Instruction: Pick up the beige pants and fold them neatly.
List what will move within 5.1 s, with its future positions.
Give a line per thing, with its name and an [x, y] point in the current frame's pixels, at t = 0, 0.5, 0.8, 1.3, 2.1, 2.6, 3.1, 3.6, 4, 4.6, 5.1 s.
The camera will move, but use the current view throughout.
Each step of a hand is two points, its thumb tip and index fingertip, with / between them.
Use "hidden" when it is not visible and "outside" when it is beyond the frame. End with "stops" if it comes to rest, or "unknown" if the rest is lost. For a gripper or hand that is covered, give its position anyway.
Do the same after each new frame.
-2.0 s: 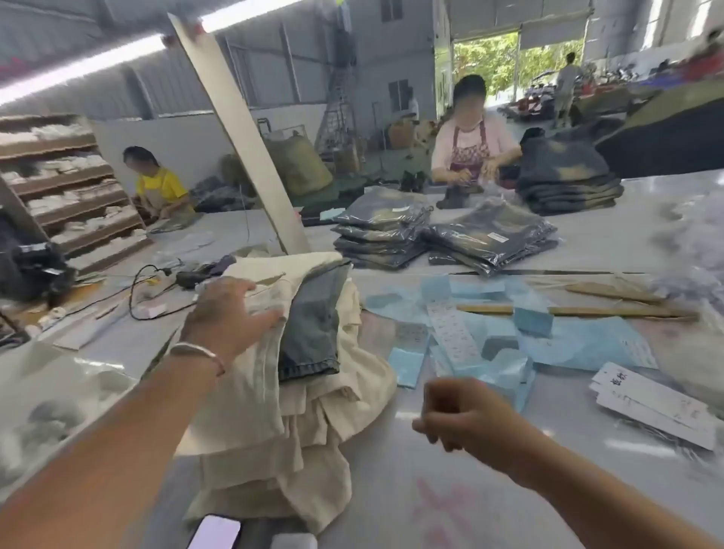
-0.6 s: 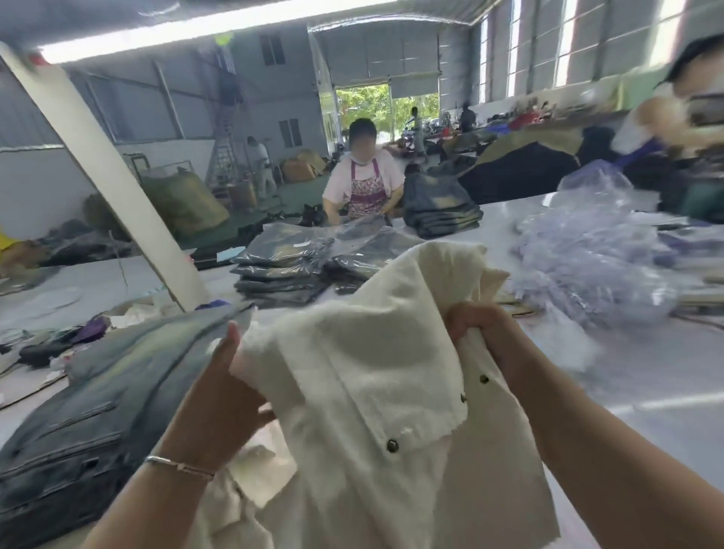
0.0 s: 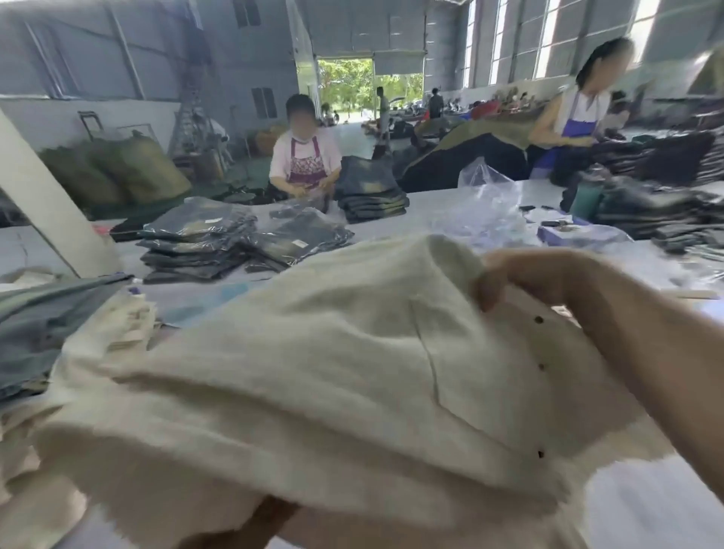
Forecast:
beige pants: hidden outside outside [394, 537] outside outside [410, 501] [487, 534] [520, 532] outside [322, 532]

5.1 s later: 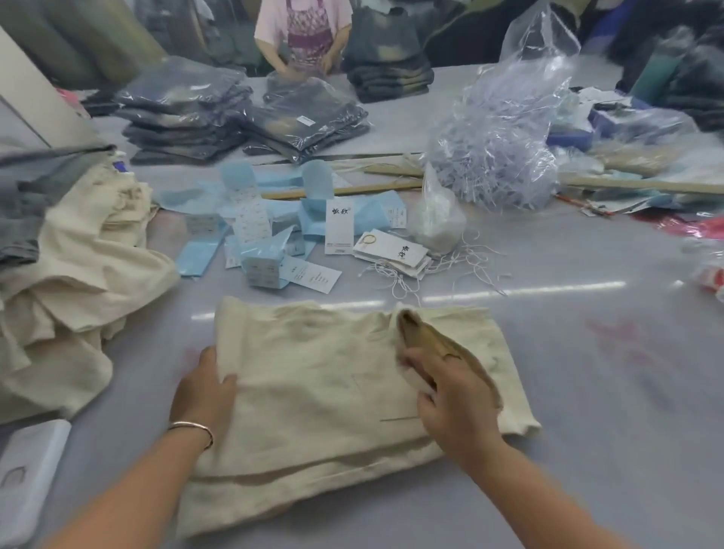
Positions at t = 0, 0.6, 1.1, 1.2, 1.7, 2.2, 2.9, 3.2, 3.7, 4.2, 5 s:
beige pants: [345, 402] [344, 390] [340, 404] [335, 406] hidden hidden [315, 407] [307, 409] [294, 410] [326, 413] [334, 413]
left hand: [230, 378]/[216, 365] [382, 345]/[386, 341] [360, 344]/[373, 343] [295, 365]/[298, 383] unknown
right hand: [431, 397]/[403, 357] [390, 369]/[388, 350] [456, 337]/[458, 348] [453, 324]/[465, 341] unknown

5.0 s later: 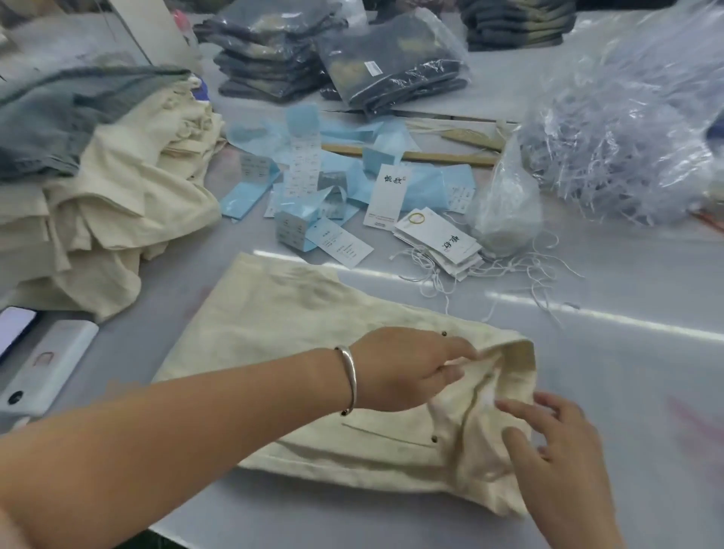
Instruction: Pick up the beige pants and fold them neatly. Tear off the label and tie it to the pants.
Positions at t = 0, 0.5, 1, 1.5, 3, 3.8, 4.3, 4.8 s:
beige pants: [345, 385] [367, 368] stops
folded blue label strip: [300, 222] [296, 214] [319, 222] [359, 224] [348, 223] stops
long blue label strip: [302, 164] [302, 164] [302, 164] [302, 164] [283, 202] [278, 200] [306, 210] [296, 209]
small white sticker label: hidden hidden hidden hidden [259, 213] [259, 211] [229, 191] [275, 233]
left hand: [457, 362]/[473, 352] [294, 239]/[299, 237] [288, 225]/[288, 217] [283, 206]/[278, 204] [257, 202]/[255, 186] [252, 196]/[251, 194] [221, 180]/[221, 182] [274, 227]/[273, 215]
right hand: [500, 425]/[485, 410] [356, 353]/[338, 339] [311, 250]/[320, 232] [357, 236]/[375, 224] [269, 209]/[272, 200] [275, 188]/[268, 192] [309, 198]/[306, 200] [360, 253]/[353, 244]

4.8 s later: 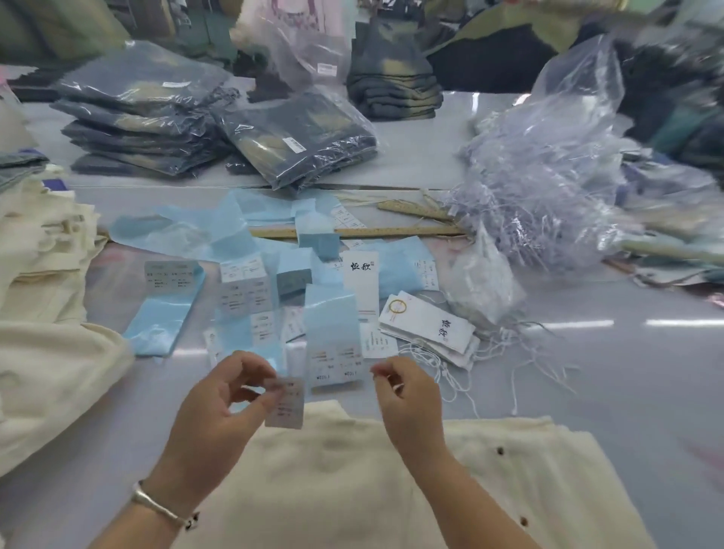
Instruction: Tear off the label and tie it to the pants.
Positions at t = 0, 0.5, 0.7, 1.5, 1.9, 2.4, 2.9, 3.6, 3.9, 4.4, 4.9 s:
white hang tag: [428, 320] [428, 320] [428, 320] [418, 317] [423, 317] [444, 306] outside outside outside outside outside
small white sticker label: [285, 403] [452, 420] [451, 428] [446, 421] [445, 430] [410, 448] outside outside outside outside outside
left hand: [279, 393]/[277, 377] [442, 408]/[448, 354] [447, 402]/[454, 368] [443, 390]/[443, 365] [442, 396]/[440, 370] [410, 412]/[408, 382] outside/[516, 547] outside outside/[447, 519] outside/[491, 494] outside/[569, 522]
right hand: [379, 379]/[370, 373] [536, 395]/[520, 381] [475, 346]/[466, 339] [429, 342]/[437, 331] [447, 330]/[444, 330] [501, 288]/[480, 283] [566, 475]/[572, 425] outside/[499, 515] outside/[500, 491] outside/[470, 509] outside/[484, 526]

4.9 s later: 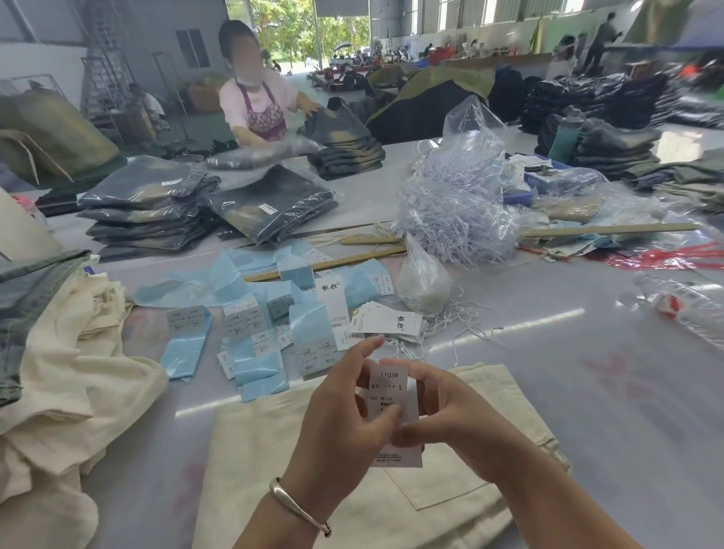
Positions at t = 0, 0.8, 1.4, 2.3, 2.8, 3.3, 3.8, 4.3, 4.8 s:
white hang tag: [396, 419] [379, 401] [391, 408] [425, 422] [403, 405] [380, 409] [374, 406] [370, 447] [353, 477]
small white sticker label: [388, 393] [386, 378] [396, 385] [428, 420] [404, 409] [381, 423] [376, 405] [369, 453] [347, 484]
white tag string: hidden hidden hidden hidden hidden [452, 329] [449, 329] [396, 409] [413, 400]
left hand: [397, 407]/[391, 338] [393, 388]/[347, 340] [413, 413]/[410, 391] [446, 420]/[443, 412] [414, 381]/[410, 405] [381, 395]/[382, 418] [387, 404]/[368, 381] [376, 423]/[385, 418] [357, 456]/[374, 450]
right hand: [390, 438]/[373, 368] [382, 428]/[373, 348] [376, 400]/[370, 365] [412, 389]/[413, 373] [464, 347]/[466, 346] [454, 327]/[459, 333] [452, 333]/[446, 323] [397, 413]/[396, 405] [358, 447]/[349, 447]

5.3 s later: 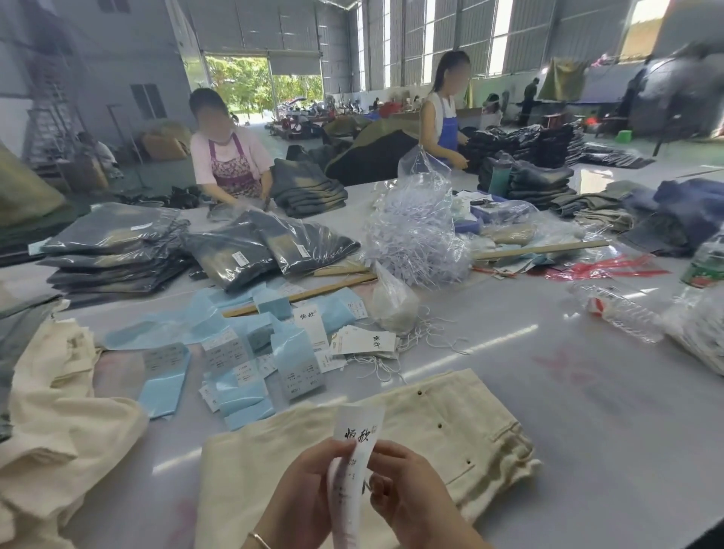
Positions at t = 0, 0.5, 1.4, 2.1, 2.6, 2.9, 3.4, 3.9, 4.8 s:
white hang tag: [352, 475] [396, 428] [471, 433] [533, 414] [542, 367] [545, 373] [552, 383] [552, 383] [533, 386]
small white sticker label: [350, 481] [403, 429] [483, 432] hidden hidden hidden hidden hidden hidden
white tag string: [411, 383] [425, 371] [460, 356] [491, 354] [543, 341] [520, 403] [497, 411] [488, 418] [503, 423]
left hand: [368, 461]/[378, 460] [400, 399]/[394, 390] [463, 370]/[463, 382] [483, 356]/[491, 358] [487, 400]/[492, 399] [507, 428]/[499, 420] [484, 414]/[496, 416] [481, 411]/[483, 416] [478, 386]/[483, 391]
right hand: [347, 467]/[345, 454] [429, 378]/[428, 377] [459, 377]/[470, 363] [496, 366]/[488, 354] [546, 333]/[545, 337] [513, 401]/[511, 406] [497, 412]/[495, 414] [482, 417]/[480, 417] [527, 410]/[498, 397]

